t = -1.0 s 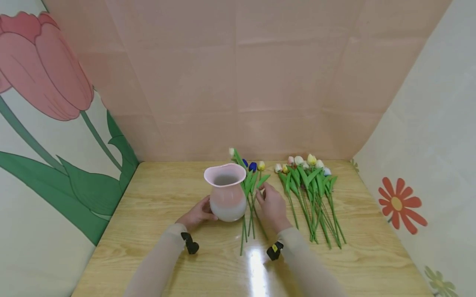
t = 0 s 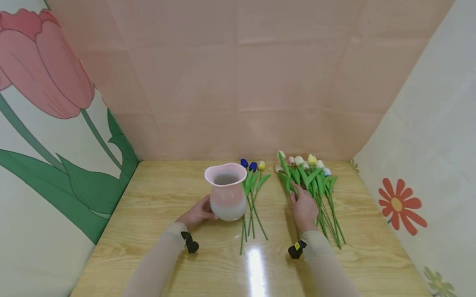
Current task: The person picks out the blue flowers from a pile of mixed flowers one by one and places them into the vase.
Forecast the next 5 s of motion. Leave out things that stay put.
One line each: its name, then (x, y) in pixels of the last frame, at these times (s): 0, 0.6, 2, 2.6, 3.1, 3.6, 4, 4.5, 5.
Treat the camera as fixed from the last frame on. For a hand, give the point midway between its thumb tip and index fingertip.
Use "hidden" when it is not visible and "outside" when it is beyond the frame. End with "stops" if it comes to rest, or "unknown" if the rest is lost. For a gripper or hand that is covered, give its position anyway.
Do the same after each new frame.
orange-red tulip: (246, 208) (246, 208) (246, 208) (246, 206) (249, 201) (252, 192) (254, 182) (283, 171) (298, 175)
right hand: (303, 187) (307, 195) (266, 197) (257, 210) (261, 210) (266, 199) (272, 189) (295, 177) (312, 179)

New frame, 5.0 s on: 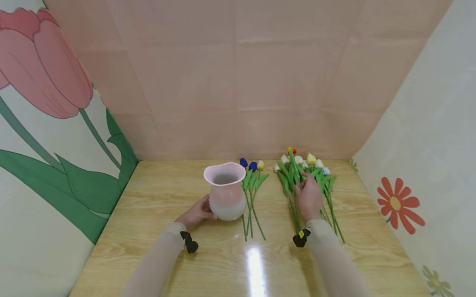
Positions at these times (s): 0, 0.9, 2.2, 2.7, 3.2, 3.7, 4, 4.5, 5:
pale yellow tulip: (256, 189) (256, 189) (256, 189) (256, 189) (258, 189) (270, 188) (275, 171) (299, 168) (304, 180)
right hand: (311, 178) (312, 189) (273, 196) (263, 210) (268, 207) (284, 196) (293, 188) (313, 185) (317, 193)

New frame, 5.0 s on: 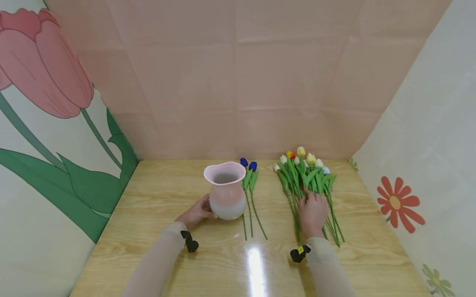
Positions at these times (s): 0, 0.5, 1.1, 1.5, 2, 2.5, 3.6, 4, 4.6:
blue tulip: (251, 186) (251, 186) (251, 186) (251, 186) (251, 186) (252, 187) (258, 141) (236, 144) (233, 146)
left hand: (231, 204) (231, 204) (231, 204) (231, 204) (231, 204) (231, 203) (231, 203) (230, 203) (219, 142)
right hand: (317, 192) (318, 196) (290, 191) (274, 199) (268, 211) (271, 208) (280, 173) (266, 182) (264, 186)

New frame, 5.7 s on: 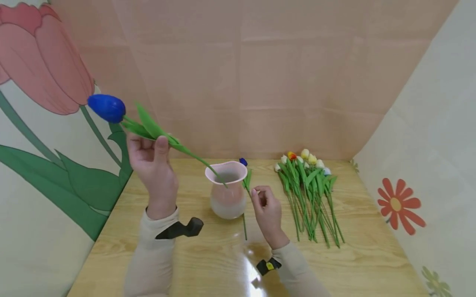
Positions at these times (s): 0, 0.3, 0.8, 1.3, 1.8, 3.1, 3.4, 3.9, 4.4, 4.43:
blue tulip: (164, 138) (165, 146) (166, 146) (200, 153) (229, 167) (236, 174) stops
left hand: (170, 133) (172, 143) (175, 143) (209, 147) (238, 167) (229, 206) stops
right hand: (265, 191) (266, 191) (267, 191) (267, 192) (267, 193) (268, 193) (269, 193) (271, 191) (271, 209) (271, 208)

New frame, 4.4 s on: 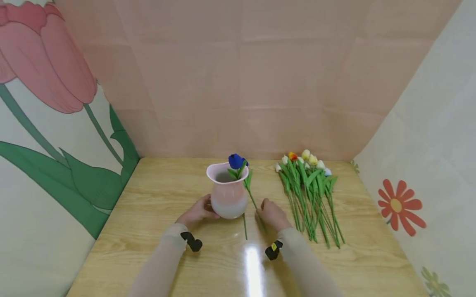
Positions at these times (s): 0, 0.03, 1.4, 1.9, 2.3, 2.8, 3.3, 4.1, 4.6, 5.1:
blue tulip: (248, 184) (248, 184) (264, 178) (269, 147) (271, 139) (261, 145) (259, 145) (234, 155) (104, 162) (182, 158)
left hand: (232, 205) (232, 205) (232, 205) (232, 205) (232, 205) (223, 198) (213, 147) (251, 155) (123, 153) (200, 154)
right hand: (272, 209) (271, 208) (282, 195) (291, 176) (291, 175) (284, 179) (281, 179) (270, 188) (276, 188) (279, 187)

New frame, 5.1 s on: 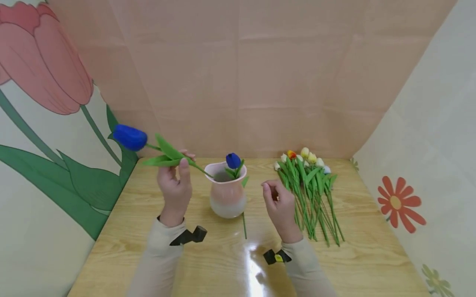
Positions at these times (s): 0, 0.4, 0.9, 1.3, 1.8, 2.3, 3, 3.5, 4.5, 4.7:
blue tulip: (177, 158) (205, 157) (221, 167) (239, 165) stops
green-stemmed tulip: (243, 211) (243, 211) (243, 211) (243, 211) (243, 211) (243, 211) (243, 211) (244, 210) (255, 194) (260, 192)
left hand: (197, 154) (220, 156) (231, 166) (220, 165) (218, 191) (227, 202) stops
right hand: (276, 186) (277, 185) (277, 186) (278, 186) (276, 187) (276, 187) (267, 197) (259, 205) (272, 199) (275, 194)

